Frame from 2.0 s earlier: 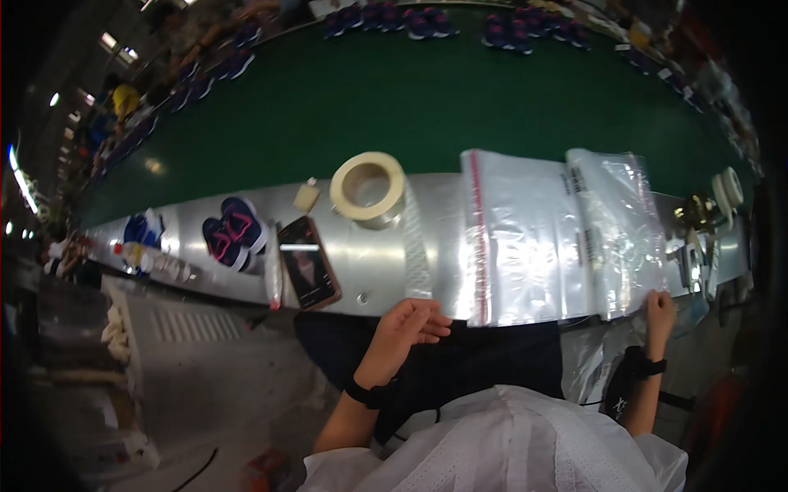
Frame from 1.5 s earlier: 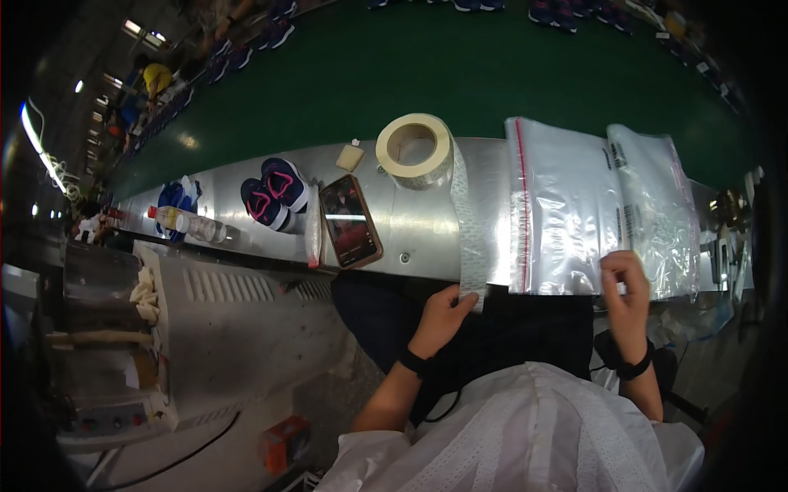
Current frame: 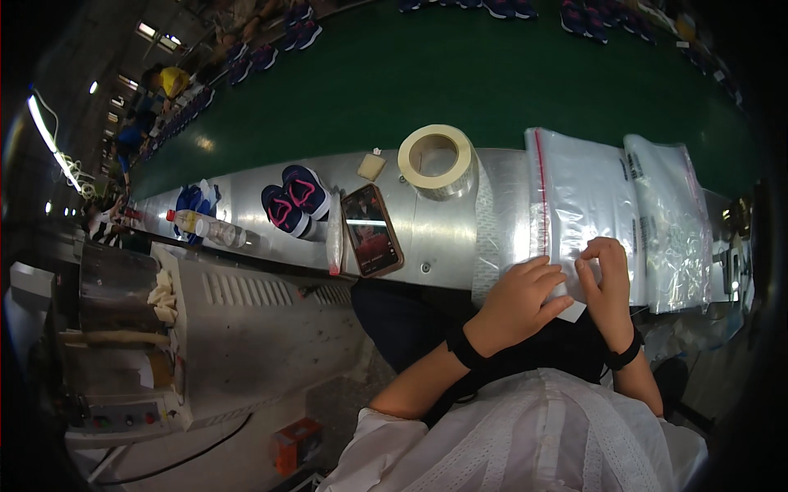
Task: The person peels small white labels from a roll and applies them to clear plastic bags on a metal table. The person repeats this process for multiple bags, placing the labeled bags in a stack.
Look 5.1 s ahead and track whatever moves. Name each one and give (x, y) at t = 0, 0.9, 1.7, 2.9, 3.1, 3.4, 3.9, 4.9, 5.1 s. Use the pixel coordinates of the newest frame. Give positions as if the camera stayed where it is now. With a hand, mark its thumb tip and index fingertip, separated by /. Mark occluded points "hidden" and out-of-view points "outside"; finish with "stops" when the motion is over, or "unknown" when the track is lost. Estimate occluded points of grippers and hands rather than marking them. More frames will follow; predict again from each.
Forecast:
clear plastic bag: (585, 218) (583, 210) (586, 214) (674, 225) stops
small white label: (571, 311) (591, 225) (603, 243) hidden hidden hidden hidden hidden hidden
small white label: hidden hidden hidden hidden hidden hidden (520, 266) (588, 214) (592, 223)
left hand: (565, 298)/(561, 277) (591, 212)/(593, 226) (557, 246)/(565, 259) (511, 309)/(519, 302) (518, 309)/(524, 300) (514, 299)/(510, 284) (509, 266)/(510, 254) (580, 203)/(589, 214) (602, 214)/(603, 230)
right hand: (582, 263)/(589, 256) (636, 242)/(628, 251) (578, 271)/(579, 269) (524, 322)/(525, 319) (530, 309)/(528, 309) (524, 307)/(523, 304) (551, 299)/(554, 297) (623, 238)/(618, 242) (621, 245)/(617, 241)

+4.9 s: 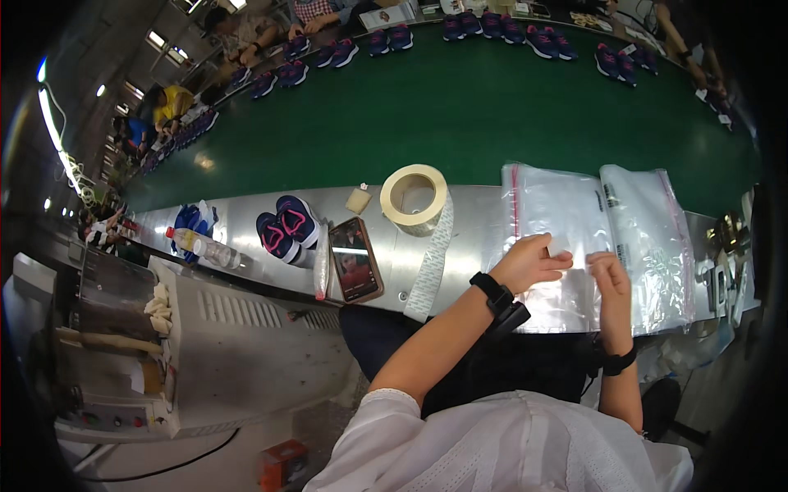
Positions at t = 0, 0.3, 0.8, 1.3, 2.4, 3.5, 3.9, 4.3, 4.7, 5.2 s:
clear plastic bag: (557, 244) (558, 244) (558, 246) (645, 237) (649, 248) stops
small white label: (560, 245) (563, 253) (569, 271) hidden hidden hidden hidden hidden hidden hidden
small white label: hidden hidden hidden hidden hidden hidden hidden (495, 309) (530, 346) (544, 246)
left hand: (552, 234)/(562, 245) (575, 244)/(577, 260) (525, 269)/(538, 286) (511, 292)/(508, 271) (467, 286)/(481, 283) (473, 321)/(474, 317) (484, 338)/(488, 331) (480, 304)/(486, 287) (521, 343)/(522, 316) (539, 230)/(552, 243)
right hand: (594, 266)/(589, 271) (589, 273)/(586, 269) (556, 300)/(556, 291) (693, 278)/(686, 284) (509, 324)/(510, 336) (509, 356)/(509, 350) (496, 346)/(490, 336) (517, 357)/(513, 351) (547, 290)/(556, 282) (587, 286)/(583, 289)

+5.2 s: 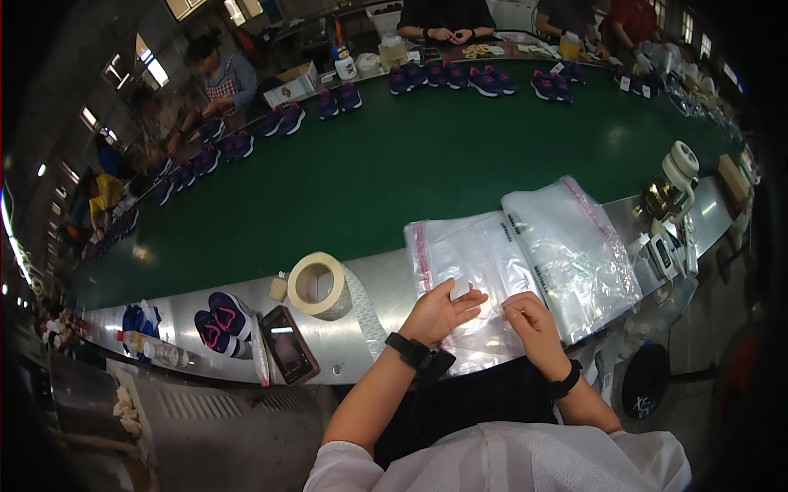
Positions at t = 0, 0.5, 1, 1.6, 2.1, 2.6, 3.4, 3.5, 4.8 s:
clear plastic bag: (472, 287) (479, 282) (488, 287) (573, 257) (560, 268) hidden hidden hidden hidden
clear plastic bag: hidden hidden hidden (479, 294) (478, 280) (572, 231) (571, 256) stops
small white label: (462, 290) (489, 296) hidden hidden hidden hidden hidden hidden hidden
left hand: (453, 278)/(470, 285) (468, 271)/(485, 289) (404, 336)/(425, 337) (393, 398)/(396, 401) (461, 318)/(463, 327) (445, 328)/(446, 342) (412, 389)/(418, 386) stops
right hand: (511, 315)/(508, 319) (484, 355)/(488, 326) (550, 283)/(546, 287) (629, 289)/(624, 295) (479, 331)/(489, 339) (629, 247)/(623, 256) (462, 383)/(461, 375) (431, 411)/(431, 403) (428, 398)/(427, 393)

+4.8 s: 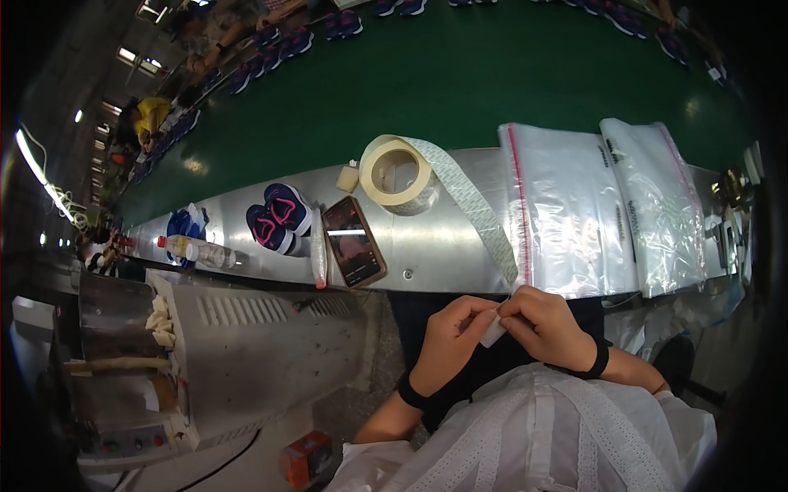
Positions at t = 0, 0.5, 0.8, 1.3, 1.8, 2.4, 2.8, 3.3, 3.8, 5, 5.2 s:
clear plastic bag: (568, 212) (568, 212) (569, 211) (563, 206) (568, 206) (572, 212) (659, 209) stops
small white label: hidden (550, 295) (559, 307) (566, 207) (584, 219) hidden hidden hidden hidden hidden hidden
small white label: hidden hidden hidden hidden hidden hidden hidden hidden (492, 307) (565, 219) (569, 221)
left hand: (492, 315)/(494, 307) (534, 283)/(535, 259) (546, 300)/(537, 269) (556, 194)/(572, 205) (569, 195)/(578, 221) (428, 304)/(439, 302) (482, 316)/(488, 310) (490, 300)/(486, 287) (482, 298)/(482, 300) (560, 199)/(565, 207) (577, 200)/(581, 214)
right hand: (507, 323)/(508, 317) (574, 251)/(581, 247) (560, 247)/(570, 240) (597, 236)/(594, 239) (575, 284)/(583, 239) (623, 215)/(616, 224) (714, 277)/(714, 278) (519, 329)/(520, 321) (509, 312)/(508, 305) (612, 231)/(608, 235) (592, 251)/(595, 240)

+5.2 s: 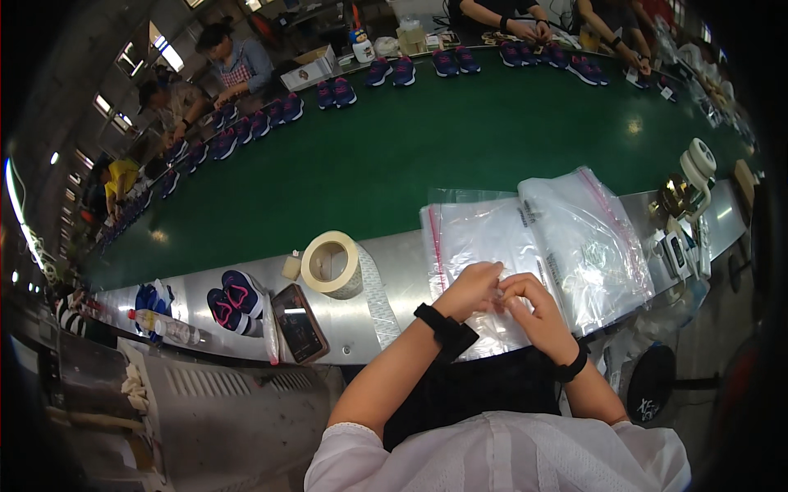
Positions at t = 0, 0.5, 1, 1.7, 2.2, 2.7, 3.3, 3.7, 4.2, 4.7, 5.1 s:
clear plastic bag: (486, 268) (491, 276) (588, 245) stops
clear plastic bag: hidden hidden (486, 277) (486, 277) (486, 277) (486, 277) (486, 277) (484, 275) (481, 273) (489, 273) (523, 265)
small white label: hidden hidden hidden hidden hidden hidden hidden (479, 370) (483, 275) (499, 287) hidden
left hand: (495, 264)/(503, 275) (350, 370)/(366, 378) (348, 352)/(361, 354) (371, 382)/(370, 372) (412, 347)/(426, 347) (375, 339)/(380, 328) (409, 364)/(412, 356) (471, 368)/(463, 340) (471, 266)/(488, 273) (468, 271)/(489, 293) (371, 351)/(396, 357)
right hand: (508, 309)/(510, 299) (522, 284)/(519, 286) (651, 295)/(650, 303) (456, 359)/(456, 355) (441, 374)/(448, 379) (478, 398)/(483, 394) (456, 393)/(457, 385) (480, 314)/(490, 305) (519, 295)/(516, 300) (487, 352)/(489, 314) (582, 250)/(577, 250)

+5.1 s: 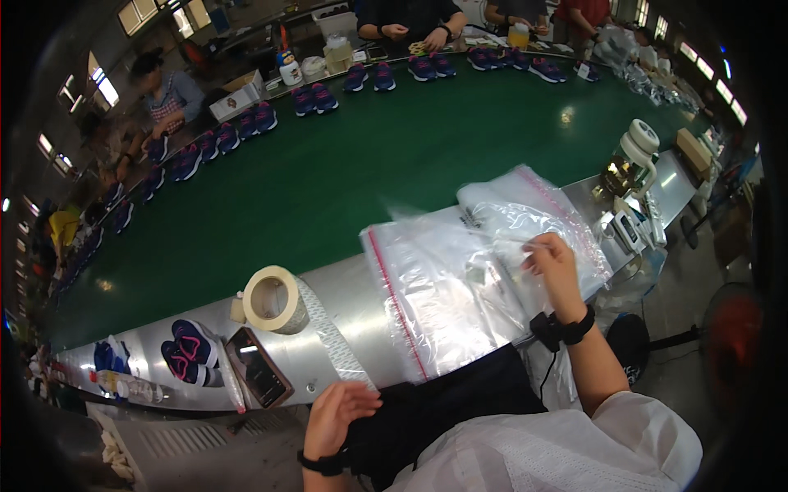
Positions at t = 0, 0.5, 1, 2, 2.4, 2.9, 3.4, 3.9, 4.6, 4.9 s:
clear plastic bag: (474, 271) (533, 243) (533, 244) (533, 244) (533, 244) (533, 244) (533, 244) hidden hidden hidden
clear plastic bag: hidden (438, 295) (438, 295) (433, 293) (436, 289) (436, 285) (437, 294) (529, 241) (521, 257) (521, 257)
small white label: hidden hidden hidden (458, 390) (436, 286) (447, 295) (456, 303) hidden hidden hidden
left hand: (337, 386)/(363, 387) (383, 400)/(385, 396) (365, 396)/(368, 388) (449, 382)/(435, 356) (419, 285)/(441, 287) (458, 275)/(462, 282) (403, 317)/(425, 323) (409, 356)/(410, 338) (390, 395)/(396, 389) (384, 391)/(375, 382)
right hand: (534, 246)/(529, 247) (597, 269)/(598, 262) (411, 416)/(412, 410) (441, 325)/(451, 317) (462, 308)/(461, 310) (475, 308)/(475, 303) (452, 347)/(446, 328) (583, 237)/(577, 242) (412, 395)/(413, 384) (412, 396)/(413, 393)

